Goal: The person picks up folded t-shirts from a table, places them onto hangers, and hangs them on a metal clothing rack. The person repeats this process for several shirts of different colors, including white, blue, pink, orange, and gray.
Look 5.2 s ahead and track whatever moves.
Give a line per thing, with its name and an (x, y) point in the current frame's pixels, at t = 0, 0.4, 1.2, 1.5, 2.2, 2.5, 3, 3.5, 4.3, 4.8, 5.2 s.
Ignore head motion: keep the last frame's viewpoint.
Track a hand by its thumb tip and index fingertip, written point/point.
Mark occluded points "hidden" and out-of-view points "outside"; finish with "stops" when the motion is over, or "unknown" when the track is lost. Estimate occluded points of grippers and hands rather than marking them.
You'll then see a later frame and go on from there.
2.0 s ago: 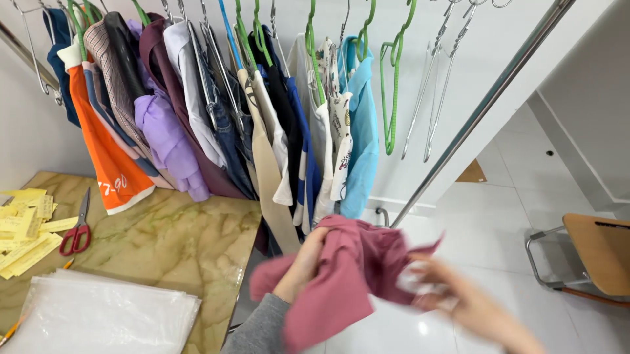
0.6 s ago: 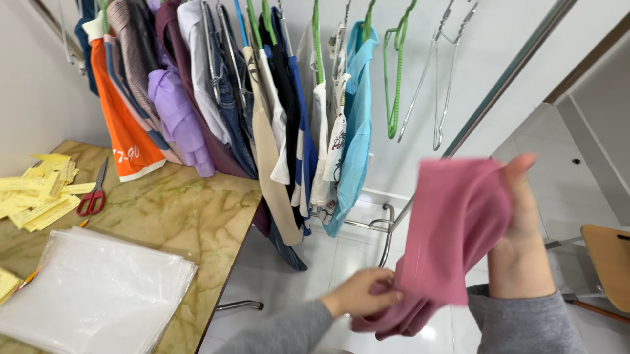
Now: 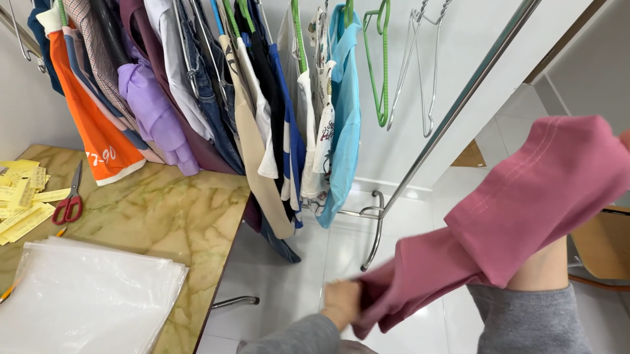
dark pink t-shirt: (492, 231) (395, 261) (281, 232) (282, 227) (312, 230) (293, 228) (279, 209) (320, 266) (319, 272) (422, 266) (396, 217)
green plastic hanger: (379, 54) (379, 54) (375, 20) (366, 35) (419, 151) (438, 244) (369, 231) (412, 239) (372, 232) (504, 214) (437, 163)
left hand: (358, 310)/(352, 297) (264, 228)/(266, 227) (278, 179)/(286, 182) (259, 184)/(267, 191) (282, 184)/(296, 179) (279, 181)/(295, 162) (321, 234)/(333, 190) (305, 228)/(292, 231) (284, 241)/(292, 221) (343, 224)/(335, 189) (389, 186)/(374, 166)
right hand: (544, 162)/(586, 153) (482, 210)/(476, 205) (363, 82)/(392, 48) (367, 83)/(380, 72) (432, 216)/(426, 211) (468, 316)/(458, 310) (383, 282)/(373, 275) (475, 259)/(414, 284) (394, 250)/(399, 232) (524, 247)/(520, 247) (443, 220)/(437, 218)

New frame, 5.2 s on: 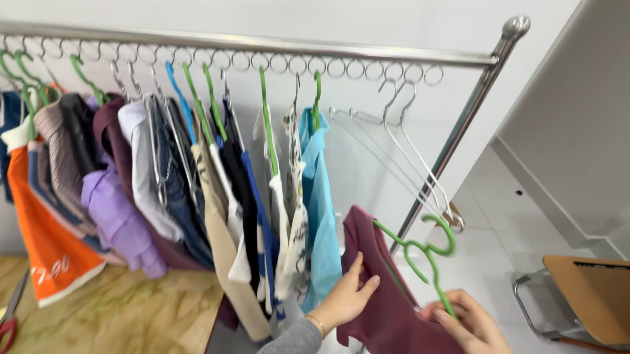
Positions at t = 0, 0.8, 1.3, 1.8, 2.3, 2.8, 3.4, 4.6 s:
dark pink t-shirt: (389, 305) (338, 171) (352, 206) stops
green plastic hanger: (421, 258) (349, 118) stops
right hand: (437, 313)/(431, 310) (350, 179)/(356, 164) unknown

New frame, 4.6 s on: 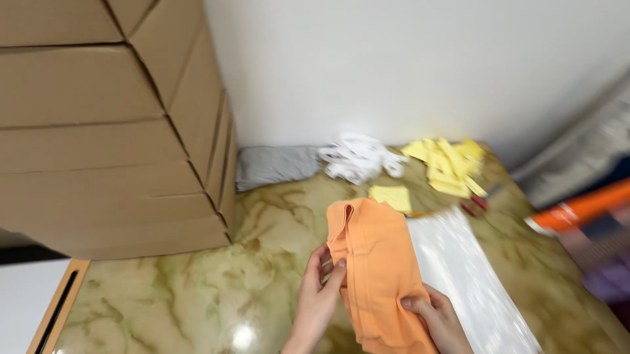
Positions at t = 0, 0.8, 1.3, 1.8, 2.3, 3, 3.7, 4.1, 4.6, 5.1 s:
light orange printed t-shirt: (379, 275) outside outside outside outside outside outside outside outside outside
left hand: (341, 263)/(333, 243) outside outside outside outside outside outside outside outside outside
right hand: (406, 303)/(397, 294) outside outside outside outside outside unknown

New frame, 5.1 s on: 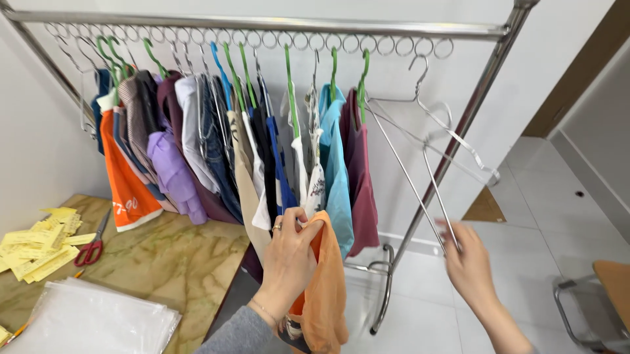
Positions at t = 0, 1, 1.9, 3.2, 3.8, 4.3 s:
light orange printed t-shirt: (323, 290) (328, 253) (312, 274) (371, 301) (435, 316) (452, 331)
silver wire hanger: (421, 177) (406, 305) (429, 221) (428, 240) (494, 278) (557, 309)
left hand: (296, 241)/(318, 228) (355, 292)/(376, 270) (341, 215)/(315, 227) (339, 231)/(318, 237) (392, 252)/(370, 258) (390, 250)/(371, 235)
right hand: (450, 236)/(438, 224) outside/(412, 353) (363, 288)/(356, 262) (458, 264)/(471, 262) (526, 311)/(521, 320) (554, 330)/(548, 329)

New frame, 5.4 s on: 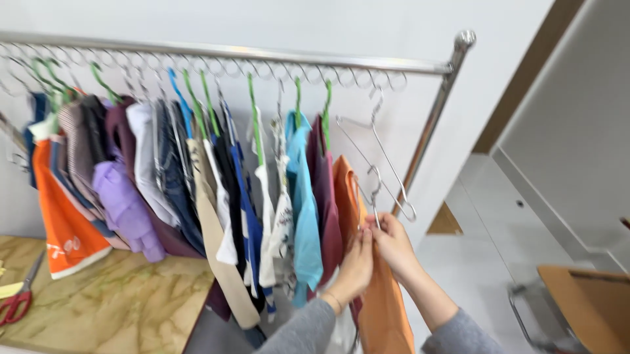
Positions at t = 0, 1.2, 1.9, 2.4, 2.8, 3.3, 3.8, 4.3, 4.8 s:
light orange printed t-shirt: (374, 280) hidden hidden hidden hidden hidden (348, 219) stops
silver wire hanger: (373, 202) hidden hidden hidden hidden hidden hidden (343, 118) (343, 118)
left hand: (369, 234)/(371, 230) (160, 350)/(182, 330) outside outside outside outside outside outside (249, 293)/(264, 309)
right hand: (372, 228)/(367, 220) (265, 326)/(254, 314) outside outside outside outside outside outside/(305, 343) outside/(335, 348)

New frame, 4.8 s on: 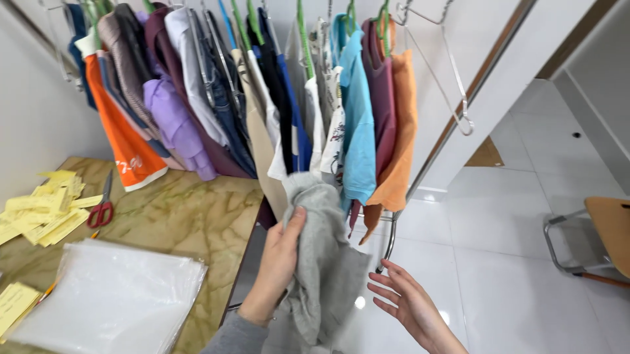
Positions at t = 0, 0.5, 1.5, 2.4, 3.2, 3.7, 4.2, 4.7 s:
silver wire hanger: (441, 59) (441, 59) (441, 59) (441, 59) (441, 59) (441, 59) (441, 59) (442, 32)
gray t-shirt: (323, 261) (330, 243) (386, 291) (345, 254) (379, 306) (390, 311) (380, 227) (344, 175)
left hand: (303, 208)/(317, 223) (315, 190)/(333, 206) (385, 316)/(351, 287) (317, 200)/(318, 190) (377, 277)/(389, 245) (435, 237)/(437, 253) (338, 161)/(345, 165) (348, 140)/(360, 147)
right hand: (391, 269)/(381, 261) (340, 299)/(353, 255) (372, 225)/(368, 236) (384, 280)/(389, 291) (384, 264)/(382, 261) (423, 252)/(423, 238) (458, 184)/(462, 160) (450, 97)/(437, 78)

